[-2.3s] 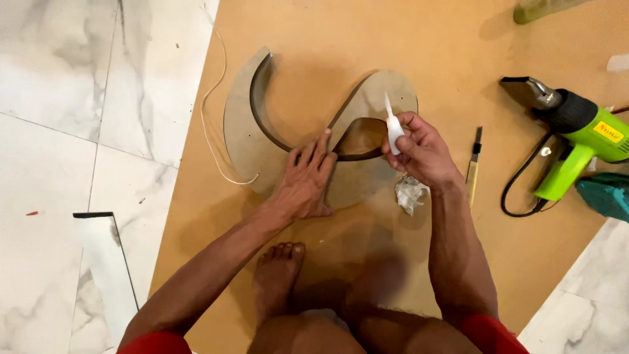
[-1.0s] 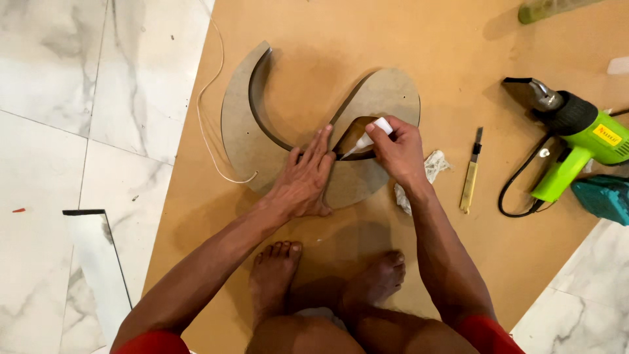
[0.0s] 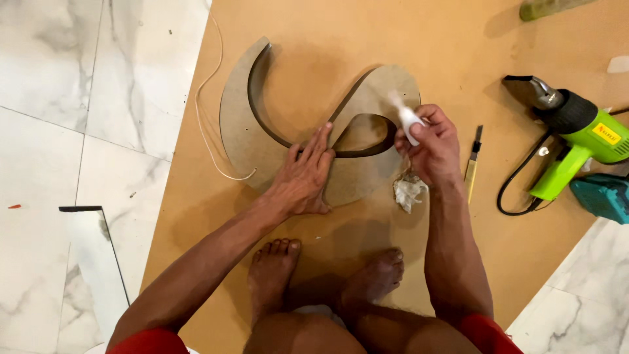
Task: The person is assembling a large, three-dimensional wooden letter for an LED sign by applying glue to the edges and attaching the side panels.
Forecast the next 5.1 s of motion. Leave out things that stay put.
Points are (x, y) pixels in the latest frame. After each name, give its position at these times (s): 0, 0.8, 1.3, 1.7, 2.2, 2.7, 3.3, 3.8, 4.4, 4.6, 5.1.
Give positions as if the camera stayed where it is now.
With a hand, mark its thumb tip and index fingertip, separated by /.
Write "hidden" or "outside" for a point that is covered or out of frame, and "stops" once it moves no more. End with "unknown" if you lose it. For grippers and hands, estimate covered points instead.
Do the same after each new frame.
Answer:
small white glue bottle: (409, 122) (445, 108) stops
left hand: (322, 210)/(329, 157) (324, 210)/(329, 157) (323, 209)/(328, 156) (322, 211)/(327, 159) (317, 162)/(319, 117) (333, 163)/(318, 117) (332, 165)/(332, 157) (336, 168)/(332, 163) (333, 214)/(336, 149) (332, 212)/(341, 155) (331, 214)/(338, 149)
right hand: (412, 126)/(415, 116) (436, 126)/(456, 120) (348, 163)/(348, 145) stops

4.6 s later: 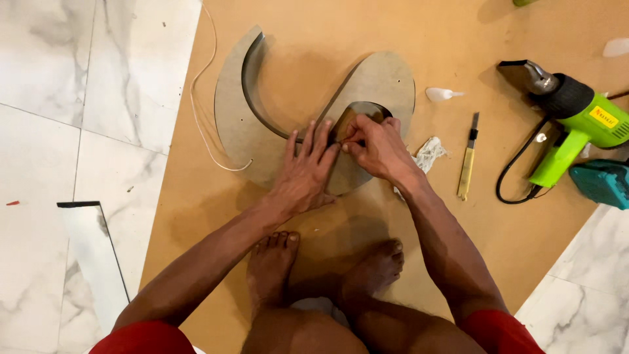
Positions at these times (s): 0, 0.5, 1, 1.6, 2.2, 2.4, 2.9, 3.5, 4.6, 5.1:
large wooden letter e: (322, 127) (322, 127) (322, 127) (322, 127) (322, 127) (322, 127) (322, 120) (315, 101) stops
left hand: (331, 202)/(338, 143) (330, 203)/(335, 138) (332, 202)/(335, 146) (335, 203)/(335, 144) (334, 200)/(336, 142) (335, 201)/(334, 143) (313, 199)/(324, 140) (309, 168)/(338, 141) (328, 179)/(333, 148) (328, 180)/(332, 150)
right hand: (349, 150)/(350, 139) (347, 149)/(349, 137) (347, 149)/(349, 137) (349, 150)/(350, 139) (349, 149)/(352, 139) (349, 148)/(358, 138) (364, 170)/(372, 147) (339, 179)/(348, 155) (382, 149)/(388, 146) (433, 91)/(443, 83)

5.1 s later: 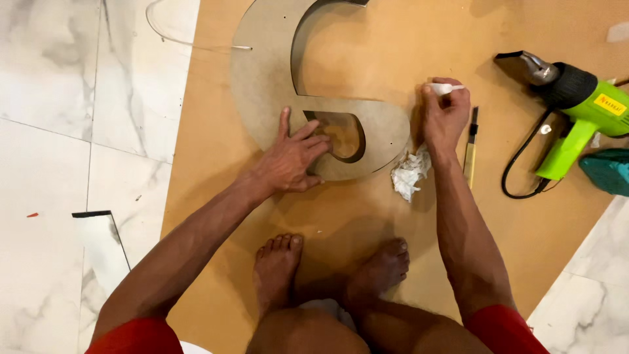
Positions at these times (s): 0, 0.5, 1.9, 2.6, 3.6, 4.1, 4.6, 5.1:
small white glue bottle: (443, 88) (392, 127) (356, 143) (380, 139) (371, 138) (389, 133) (438, 84) (436, 87)
left hand: (325, 182)/(327, 151) (325, 180)/(325, 150) (334, 169)/(325, 150) (335, 168)/(323, 149) (336, 169)/(327, 147) (334, 168)/(323, 149) (328, 167)/(328, 156) (336, 165)/(322, 152)
right hand: (425, 87)/(434, 79) (383, 137)/(382, 114) (354, 159)/(352, 146) (379, 130)/(380, 135) (367, 132)/(371, 140) (387, 122)/(386, 125) (425, 89)/(433, 77) (379, 156)/(385, 121)

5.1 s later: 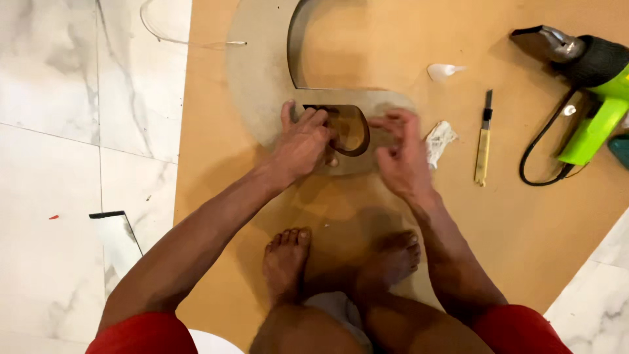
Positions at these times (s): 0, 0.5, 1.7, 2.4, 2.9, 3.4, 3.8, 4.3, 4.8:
left hand: (339, 159)/(324, 146) (336, 161)/(324, 145) (339, 161)/(322, 144) (333, 159)/(346, 116) (326, 163)/(327, 97) (330, 163)/(330, 116) (341, 187)/(344, 135) (333, 164)/(348, 137) (327, 176)/(337, 129)
right hand: (382, 149)/(387, 112) (361, 167)/(359, 168) (346, 164)/(347, 157) (347, 157)/(341, 152) (346, 156)/(341, 152) (348, 155)/(342, 152) (349, 157)/(343, 153) (350, 156)/(345, 154) (357, 171)/(355, 153)

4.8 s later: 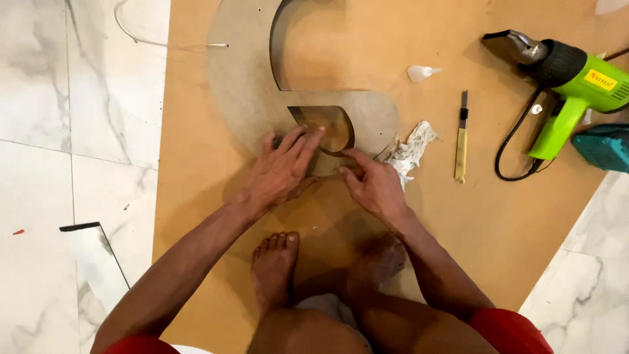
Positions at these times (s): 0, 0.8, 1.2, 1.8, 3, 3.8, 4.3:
large wooden letter e: (288, 98) (289, 96) (305, 75) (315, 69) (316, 67) stops
small white glue bottle: (421, 73) (421, 73) (421, 73) (421, 73) (378, 108) (344, 109) (344, 110)
left hand: (314, 178)/(323, 130) (322, 164)/(332, 155) (296, 157)/(309, 145) (338, 190)/(314, 143) (340, 174)/(315, 140) (345, 176)/(312, 138) (338, 167)/(306, 140)
right hand: (344, 172)/(341, 154) (348, 129)/(362, 109) (336, 138)/(360, 102) (331, 135)/(350, 113) (363, 111)/(368, 97) (342, 119)/(343, 104) (343, 120)/(343, 104)

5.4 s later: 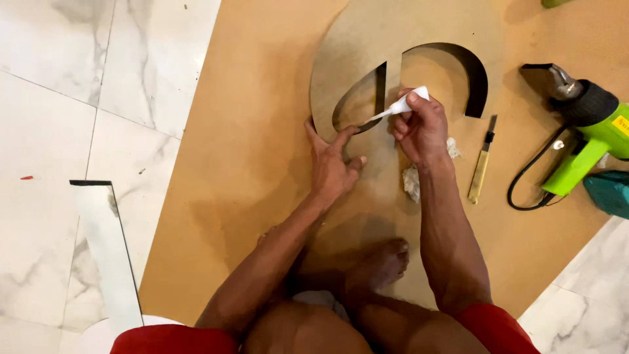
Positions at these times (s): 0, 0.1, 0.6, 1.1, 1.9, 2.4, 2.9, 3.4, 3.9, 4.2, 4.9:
small white glue bottle: (407, 101) (408, 104) (407, 103) (389, 101) (388, 101) (448, 95) (412, 104) stops
right hand: (409, 94)/(401, 93) (411, 94)/(401, 96) (405, 87)/(399, 101) (383, 87)/(387, 102) (385, 89)/(386, 100) (458, 89)/(460, 95) (401, 107)/(417, 94) (405, 115)/(441, 95) (368, 141)/(361, 131) (367, 140)/(358, 133) (368, 142)/(359, 137)

